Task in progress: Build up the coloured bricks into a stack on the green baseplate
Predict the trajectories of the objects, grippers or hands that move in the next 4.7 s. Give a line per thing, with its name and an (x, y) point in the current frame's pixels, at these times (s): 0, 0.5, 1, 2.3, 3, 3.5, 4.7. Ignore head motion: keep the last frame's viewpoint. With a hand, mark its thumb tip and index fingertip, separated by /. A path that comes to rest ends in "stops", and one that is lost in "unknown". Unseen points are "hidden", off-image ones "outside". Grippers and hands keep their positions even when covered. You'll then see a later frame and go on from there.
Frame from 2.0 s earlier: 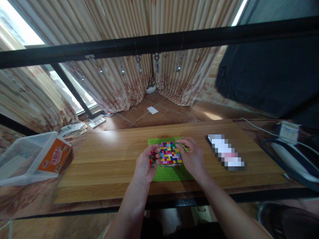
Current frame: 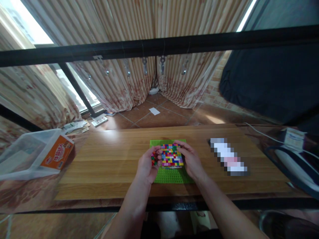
small orange brick: hidden hidden hidden (166, 154) (170, 150) (169, 148) hidden
left hand: (156, 148)/(159, 147) (155, 147)/(159, 147) (158, 149)/(163, 147) (168, 151)/(166, 157) (167, 150)/(167, 154) (166, 151)/(169, 152) (170, 156)/(176, 152)
right hand: (177, 147)/(175, 143) (173, 145)/(173, 143) (178, 145)/(175, 141) (169, 153)/(165, 153) (174, 149)/(170, 149) (172, 149)/(171, 149) (173, 147)/(172, 143)

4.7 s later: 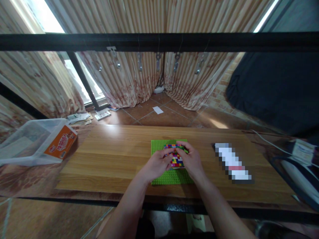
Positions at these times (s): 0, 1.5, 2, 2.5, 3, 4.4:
small magenta brick: hidden (160, 155) (166, 157) (169, 152) (171, 151) (173, 149)
left hand: (174, 156)/(180, 153) (162, 141)/(172, 151) (164, 140)/(175, 153) (172, 148)/(170, 157) (174, 149)/(173, 157) (170, 153)/(177, 152)
right hand: (177, 148)/(176, 143) (181, 146)/(177, 144) (168, 159)/(163, 155) (172, 154)/(170, 153) (174, 153)/(171, 150) (175, 148)/(176, 142)

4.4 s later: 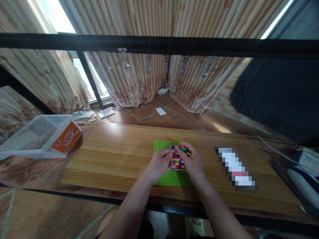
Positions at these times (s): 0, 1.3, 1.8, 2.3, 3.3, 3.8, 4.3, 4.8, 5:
handful of small coloured bricks: hidden hidden (156, 160) (163, 158) (165, 159) (159, 159) hidden hidden hidden
left hand: (173, 154)/(180, 154) (174, 154)/(180, 155) (161, 143)/(168, 145) (154, 139)/(169, 140) (158, 139)/(175, 143) (164, 146)/(169, 148) (176, 153)/(175, 158) stops
right hand: (178, 149)/(179, 144) (177, 148)/(177, 145) (181, 147)/(180, 143) (174, 157)/(169, 153) (174, 156)/(171, 153) (178, 153)/(175, 149) (177, 154)/(175, 153) stops

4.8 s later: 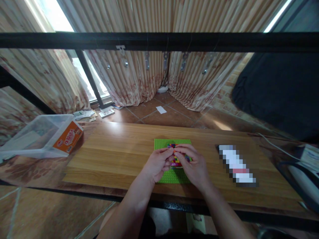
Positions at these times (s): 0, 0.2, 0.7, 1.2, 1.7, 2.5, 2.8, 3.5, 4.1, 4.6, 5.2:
left hand: (178, 149)/(174, 155) (177, 149)/(173, 155) (177, 150)/(174, 155) (173, 149)/(174, 152) (171, 151)/(177, 151) (173, 152)/(179, 152) (173, 152)/(180, 154) (173, 151)/(179, 152) (172, 151)/(177, 154) (155, 138)/(166, 140) (157, 137)/(172, 142)
right hand: (177, 153)/(173, 152) (176, 153)/(173, 152) (176, 153)/(173, 152) (182, 148)/(180, 148) (176, 148)/(174, 149) (176, 147)/(177, 141) (175, 148)/(176, 142) (177, 144)/(176, 142) (174, 145)/(174, 142) (184, 147)/(180, 144) (172, 153)/(168, 151)

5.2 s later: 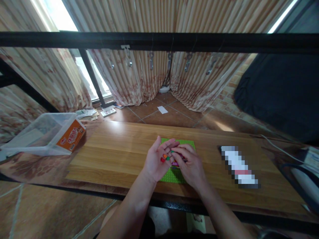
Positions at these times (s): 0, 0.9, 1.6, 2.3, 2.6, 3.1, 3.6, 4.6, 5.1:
small dark green brick: (170, 153) (173, 147) (174, 148) (174, 150) (174, 148) hidden hidden hidden hidden
small green brick: hidden hidden hidden hidden hidden hidden hidden (166, 156) (176, 155)
left hand: (160, 136)/(174, 141) (174, 149)/(176, 150) (173, 151)/(178, 152) (173, 151)/(179, 153) (173, 151)/(179, 156) (173, 151)/(179, 153) (173, 151)/(178, 151) (155, 136)/(172, 138) (160, 139)/(170, 141)
right hand: (175, 153)/(170, 151) (177, 148)/(174, 147) (177, 147)/(177, 144) (178, 147)/(176, 144) (178, 148)/(176, 144) (178, 147)/(176, 144) (176, 146)/(175, 145) (166, 159)/(164, 155) (176, 157)/(173, 155)

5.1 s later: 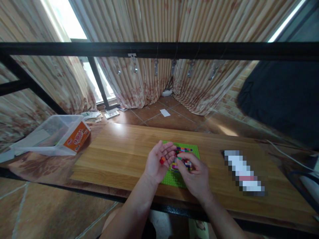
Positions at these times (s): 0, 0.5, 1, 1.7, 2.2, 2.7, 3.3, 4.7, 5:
small green brick: (179, 158) (180, 156) (180, 154) (179, 153) (177, 153) (179, 151) (175, 151) hidden hidden
left hand: (162, 142)/(172, 144) (174, 149)/(176, 151) (182, 153)/(179, 159) (181, 154)/(178, 156) (181, 153)/(177, 158) (173, 153)/(177, 155) (174, 154)/(178, 153) (175, 155)/(177, 150) (176, 155)/(179, 150)
right hand: (178, 160)/(176, 158) (187, 154)/(183, 150) (181, 156)/(179, 154) (182, 155)/(178, 153) (180, 155)/(176, 154) (183, 151)/(180, 151) (178, 150)/(175, 150) (179, 148)/(177, 147) (179, 148)/(177, 147)

